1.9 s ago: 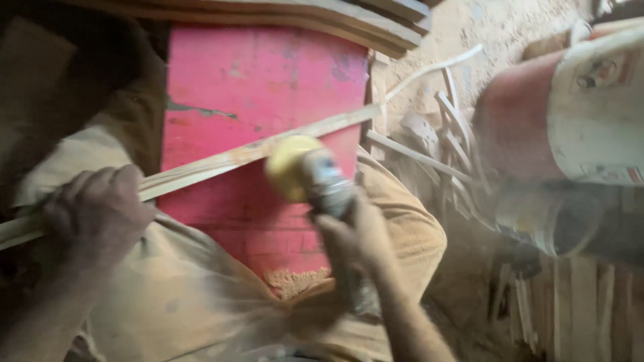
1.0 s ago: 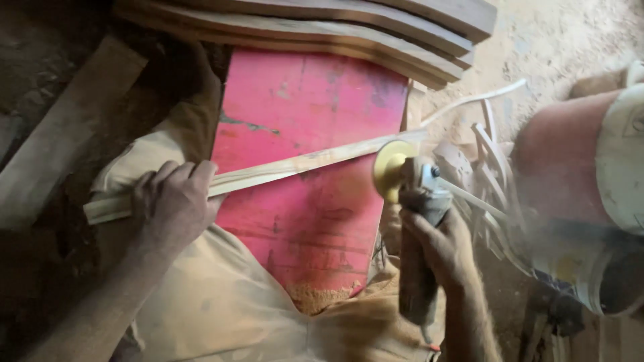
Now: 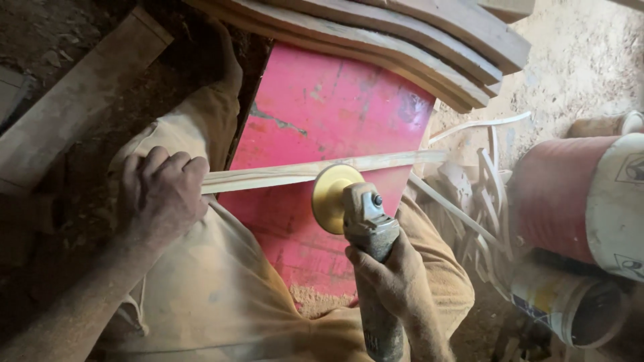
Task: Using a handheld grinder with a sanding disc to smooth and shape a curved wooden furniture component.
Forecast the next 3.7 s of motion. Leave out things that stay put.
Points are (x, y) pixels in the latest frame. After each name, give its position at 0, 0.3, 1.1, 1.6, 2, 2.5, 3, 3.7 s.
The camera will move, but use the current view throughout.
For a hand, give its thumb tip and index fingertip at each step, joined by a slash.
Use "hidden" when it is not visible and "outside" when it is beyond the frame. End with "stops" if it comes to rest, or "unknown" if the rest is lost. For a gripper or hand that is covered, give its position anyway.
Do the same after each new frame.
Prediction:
angle grinder with yellow sanding disc: (372, 241) (387, 237) (370, 253) (345, 237) (390, 221) (415, 211) (366, 234) (429, 213)
thin pale curved wooden slat: (297, 173) (299, 174) (292, 169) (284, 167) (293, 172) stops
right hand: (352, 248)/(365, 229) (368, 242)/(379, 215) (351, 270)/(359, 239) (327, 259)/(346, 217) (372, 228)/(380, 203) (399, 212)/(410, 205) (345, 250)/(358, 230) (415, 217)/(424, 204)

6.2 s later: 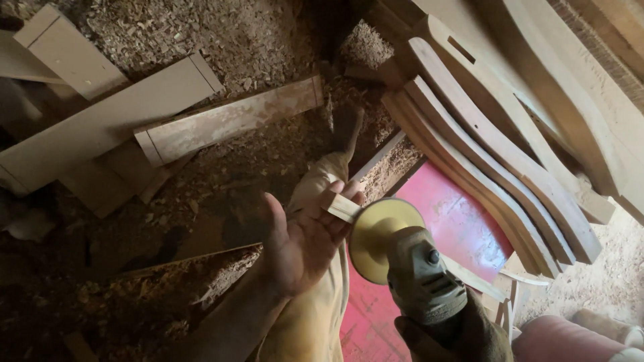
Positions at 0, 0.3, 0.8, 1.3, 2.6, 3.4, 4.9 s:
angle grinder with yellow sanding disc: hidden (409, 275) (415, 291) (425, 314) (472, 355) outside outside
thin pale curved wooden slat: (448, 265) (437, 256) (433, 258) (438, 270) (417, 275) (405, 270) hidden
left hand: (263, 195)/(340, 183) (261, 194)/(340, 184) (273, 196)/(336, 183) (325, 216)/(326, 184) (320, 218)/(319, 196) (315, 215)/(317, 196) unknown

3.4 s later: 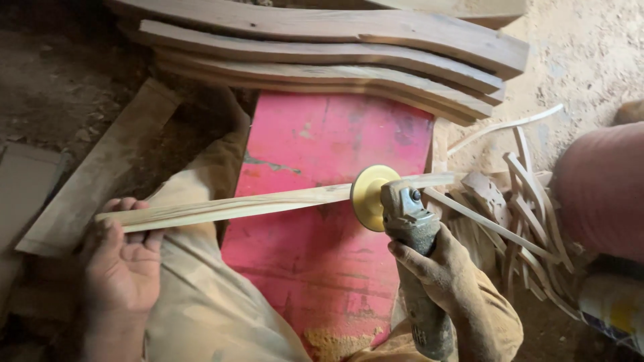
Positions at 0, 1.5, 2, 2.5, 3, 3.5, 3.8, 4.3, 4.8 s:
angle grinder with yellow sanding disc: (413, 238) (490, 223) (468, 236) (444, 223) (399, 224) (338, 228) (280, 249) (380, 314) (388, 267)
thin pale curved wooden slat: (292, 199) hidden hidden (216, 191) (211, 189) (219, 191) (201, 188) (232, 179) (265, 169)
right hand: (395, 246)/(413, 228) (476, 222)/(493, 223) (453, 240)/(474, 233) (426, 230)/(455, 216) (379, 237)/(407, 213) (319, 250)/(346, 214) (273, 283)/(297, 229) (362, 347)/(391, 286) (363, 283)/(398, 262)

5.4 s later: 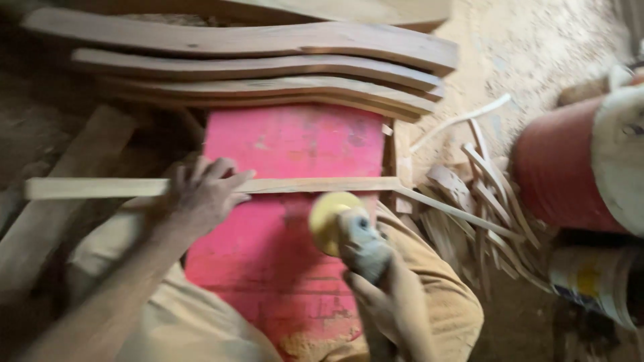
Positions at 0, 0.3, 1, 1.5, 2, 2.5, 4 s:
angle grinder with yellow sanding disc: (366, 257) (379, 247) (437, 254) (414, 248) (405, 242) (399, 241) (413, 251)
thin pale curved wooden slat: (219, 186) (236, 189) (245, 191) (249, 189) (244, 193) (244, 193) (224, 194)
left hand: (246, 204)/(250, 174) (241, 204)/(249, 178) (261, 212)/(261, 178) (270, 204)/(272, 182) (270, 205)/(272, 185) (268, 205)/(271, 184) (173, 212)/(200, 182)
right hand: (350, 271)/(371, 252) (363, 257)/(385, 243) (428, 253)/(431, 250) (399, 250)/(406, 239) (395, 250)/(403, 238) (395, 250)/(403, 233) (403, 249)/(408, 240)

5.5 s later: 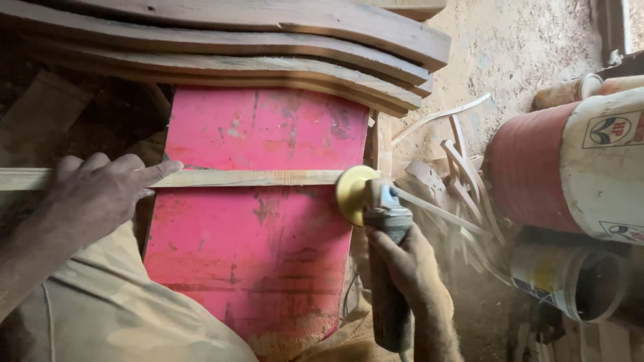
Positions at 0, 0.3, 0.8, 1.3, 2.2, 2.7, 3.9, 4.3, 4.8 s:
angle grinder with yellow sanding disc: (386, 233) (345, 237) (401, 242) (373, 234) (353, 236) (340, 234) (340, 237) (381, 232) (400, 241)
thin pale curved wooden slat: (191, 178) (190, 177) (192, 179) (189, 186) (181, 189) (177, 190) (198, 189) (196, 189) (202, 180)
left hand: (136, 191)/(169, 167) (136, 194)/(168, 168) (137, 195)/(170, 167) (143, 204)/(166, 175) (136, 198)/(165, 178) (134, 200)/(164, 178) (142, 208)/(164, 181) (138, 206)/(161, 180) (72, 182)/(13, 152)
right hand: (371, 234)/(377, 226) (337, 248)/(349, 233) (390, 238)/(391, 232) (364, 238)/(377, 227) (338, 239)/(356, 228) (319, 247)/(344, 229) (326, 245)/(344, 234) (368, 239)/(377, 226) (390, 247)/(396, 236)

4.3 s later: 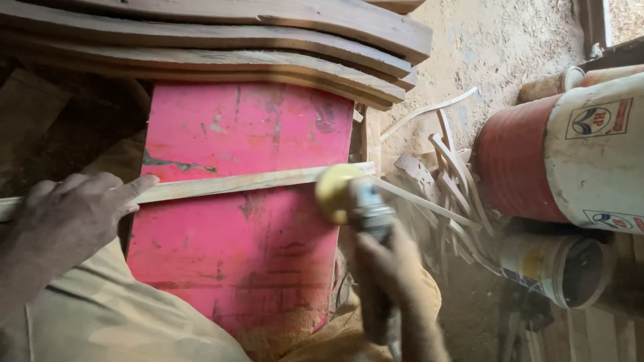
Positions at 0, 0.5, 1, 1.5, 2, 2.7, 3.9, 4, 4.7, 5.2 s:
angle grinder with yellow sanding disc: (370, 229) (389, 237) (230, 219) (123, 208) (119, 209) (192, 213) (302, 216) (311, 216) (382, 219) (308, 222)
thin pale curved wooden slat: (183, 189) (188, 180) (150, 172) (113, 174) (117, 176) (176, 172) (199, 169) stops
left hand: (124, 207)/(147, 181) (52, 184)/outside outside/(26, 140) outside outside outside/(19, 135) (10, 168)/(24, 138) (13, 168)/(25, 137) (14, 162)/(22, 137) (115, 164)/(90, 147)
right hand: (358, 236)/(367, 223) (379, 244)/(385, 232) (209, 246)/(235, 210) (95, 246)/(138, 191) (90, 243)/(132, 191) (162, 238)/(211, 200) (275, 231)/(317, 207) (283, 231)/(327, 207) (361, 225)/(392, 222) (287, 238)/(317, 207)

